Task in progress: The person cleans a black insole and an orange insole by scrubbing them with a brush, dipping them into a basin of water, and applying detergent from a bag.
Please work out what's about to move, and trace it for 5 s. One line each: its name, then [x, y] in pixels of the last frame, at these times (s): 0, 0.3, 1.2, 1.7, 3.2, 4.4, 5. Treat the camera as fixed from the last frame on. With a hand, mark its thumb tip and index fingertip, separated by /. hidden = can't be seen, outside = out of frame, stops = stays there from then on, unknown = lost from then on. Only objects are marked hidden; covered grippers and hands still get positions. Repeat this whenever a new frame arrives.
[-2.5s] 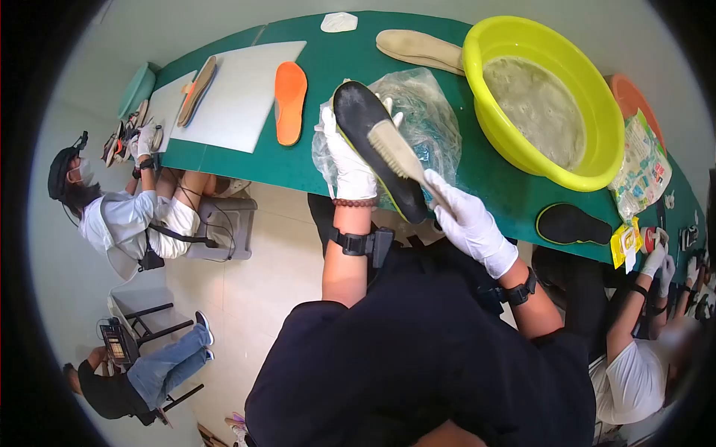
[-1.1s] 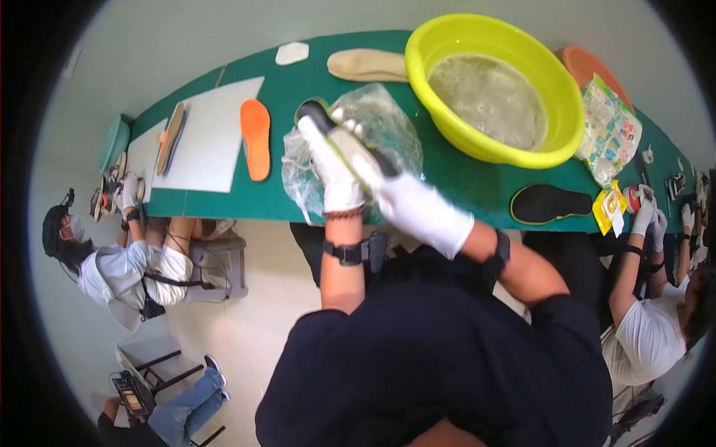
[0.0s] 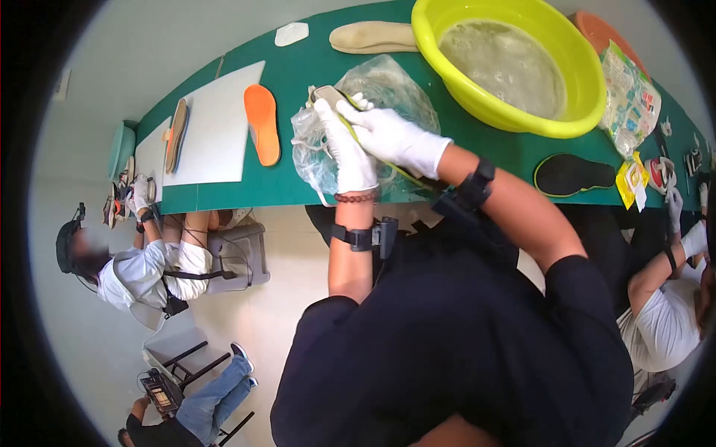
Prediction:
black insole with green underside: [367, 143] [345, 129] [398, 146] [363, 141] [372, 144] [483, 59] [500, 67]
cream scrubbing brush: [345, 110] [351, 136] [354, 85] [450, 59] [491, 71] [497, 29] [503, 13]
left hand: [312, 105]/[351, 99] [301, 108]/[335, 96] [347, 102]/[368, 86] [292, 113]/[325, 95] [330, 97]/[364, 82] outside/[490, 2] outside/[500, 13]
right hand: [352, 139]/[342, 126] [357, 144]/[340, 127] [357, 81]/[344, 106] [476, 96]/[461, 47] [507, 83]/[493, 75] [531, 47]/[512, 29] [521, 28]/[510, 30]

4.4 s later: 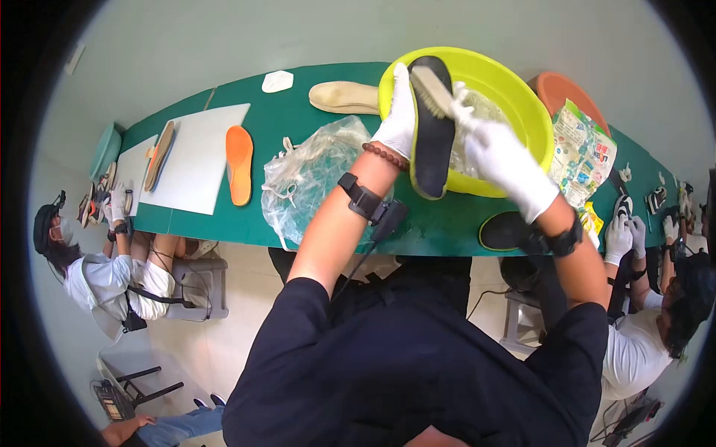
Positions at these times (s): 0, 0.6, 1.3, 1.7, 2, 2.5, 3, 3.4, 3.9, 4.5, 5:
black insole with green underside: [433, 129] [449, 135] [432, 114] [421, 104] [392, 97] [387, 101] [297, 173] [276, 179] [288, 185] [289, 184] [311, 177]
cream scrubbing brush: [445, 103] [456, 86] [436, 98] [428, 100] [460, 140] [434, 106] [319, 187] [328, 225] [329, 222] [325, 209] [329, 184]
left hand: [400, 67]/[448, 75] [422, 71]/[456, 84] [391, 61]/[430, 66] [386, 69]/[419, 67] [345, 60]/[376, 50] [364, 79]/[391, 73] [290, 171]/[323, 172] [297, 176]/[299, 177] [303, 180]/[303, 174] [304, 175]/[300, 162] [333, 175]/[329, 160]
right hand: [473, 119]/[459, 102] [469, 101]/[460, 102] [453, 127]/[437, 98] [447, 138]/[432, 105] [479, 173]/[475, 136] [428, 149]/[440, 114] [342, 222]/[332, 190] [352, 251]/[333, 225] [347, 246]/[332, 217] [344, 235]/[325, 204] [356, 218]/[341, 189]

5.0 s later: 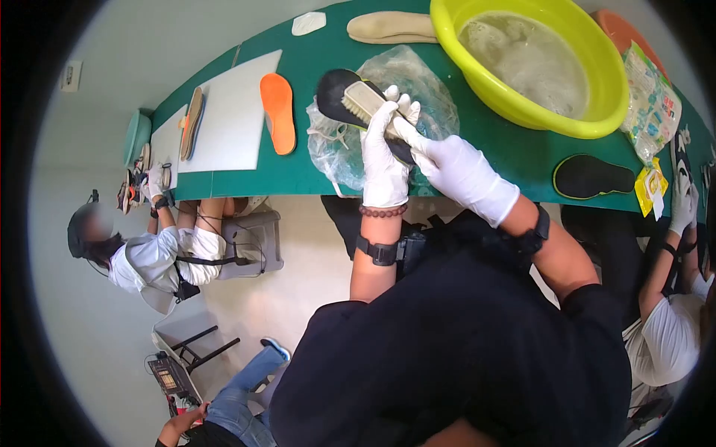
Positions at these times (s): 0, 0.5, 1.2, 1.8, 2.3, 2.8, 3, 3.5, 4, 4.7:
black insole with green underside: [362, 112] [371, 115] [363, 144] outside [514, 63] [500, 64] [504, 62] [485, 69] [521, 44] [536, 32]
cream scrubbing brush: [386, 118] [435, 110] [432, 142] [486, 169] [506, 174] [518, 169] [519, 166] [515, 170] [516, 165] [522, 171]
left hand: [390, 108]/[382, 91] [367, 105]/[377, 95] [303, 129]/[336, 100] unknown
right hand: [421, 156]/[401, 124] [443, 157]/[449, 112] [455, 186]/[447, 149] [508, 213]/[499, 176] [522, 219]/[517, 183] [531, 210]/[528, 178] [531, 204]/[528, 171] [527, 212]/[525, 180] [528, 205]/[525, 176] [533, 212]/[531, 179]

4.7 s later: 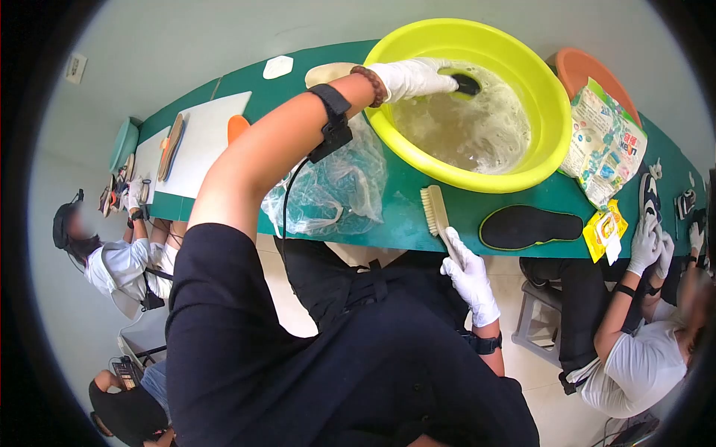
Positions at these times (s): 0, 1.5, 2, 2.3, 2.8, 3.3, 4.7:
black insole with green underside: [462, 84] [393, 95] [395, 85] [394, 81] [413, 67] [416, 71] [396, 78]
left hand: [460, 89]/[456, 76] [392, 90]/[393, 82] [407, 92]/[386, 83] [388, 82]/[406, 58] [415, 73]/[421, 75] [420, 77]/[422, 79] [395, 61]/[403, 68]
right hand: [449, 264]/[451, 232] [446, 264]/[448, 233] [444, 262]/[446, 232] [443, 261]/[443, 230] [443, 262]/[444, 231] [442, 256]/[443, 227] [437, 246]/[444, 223]

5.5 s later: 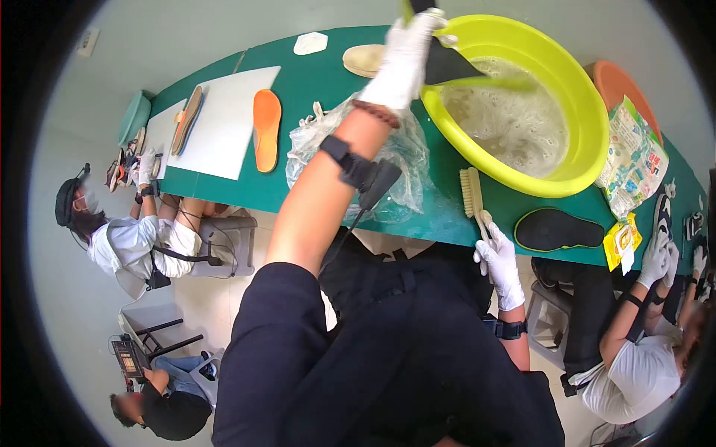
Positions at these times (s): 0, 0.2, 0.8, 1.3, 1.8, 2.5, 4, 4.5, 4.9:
black insole with green underside: [450, 65] [372, 106] [321, 172] [319, 180] [325, 186] [372, 204] [553, 229] stops
cream scrubbing brush: [477, 207] [479, 207] [425, 197] [393, 183] [402, 186] [486, 179] [569, 239] [381, 184] [352, 185]
left hand: [437, 13]/[440, 19] [320, 62]/[345, 61] [271, 149]/[300, 134] [255, 157]/[284, 133] [262, 160]/[288, 141] [302, 181]/[307, 176] [413, 215]/[426, 211] [276, 201]/[289, 199] [265, 171]/[277, 170]
right hand: [478, 243]/[484, 218] [479, 245]/[488, 221] [429, 231]/[420, 207] [381, 223]/[386, 205] [389, 232]/[390, 212] [456, 219]/[467, 211] [542, 265]/[541, 254] [420, 209]/[387, 173] [397, 264]/[347, 237]

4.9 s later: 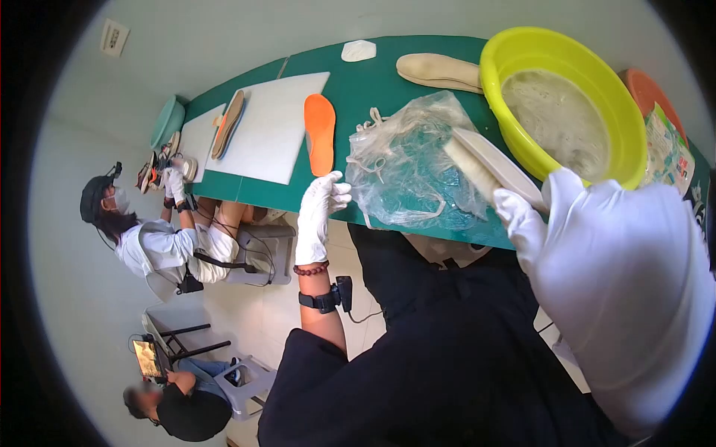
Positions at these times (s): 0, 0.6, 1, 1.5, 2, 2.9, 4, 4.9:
cream scrubbing brush: [503, 177] [486, 201] [532, 233] [571, 143] [581, 129] [565, 118] [431, 177] [435, 179]
orange insole: [320, 134] [320, 134] [313, 128] [366, 188] [376, 193] [406, 186] [412, 149] [414, 146]
left hand: [327, 174]/[338, 175] [322, 147]/[319, 149] [313, 129]/[310, 131] [363, 195]/[367, 163] [371, 190]/[384, 166] [383, 176]/[416, 161] [390, 146]/[422, 135] [401, 152]/[432, 149]
right hand: [543, 251]/[500, 228] [549, 249]/[508, 207] [543, 274]/[545, 229] [588, 151]/[585, 140] [575, 132]/[577, 131] [579, 137]/[569, 125] [448, 203]/[440, 175] [453, 207]/[442, 174]

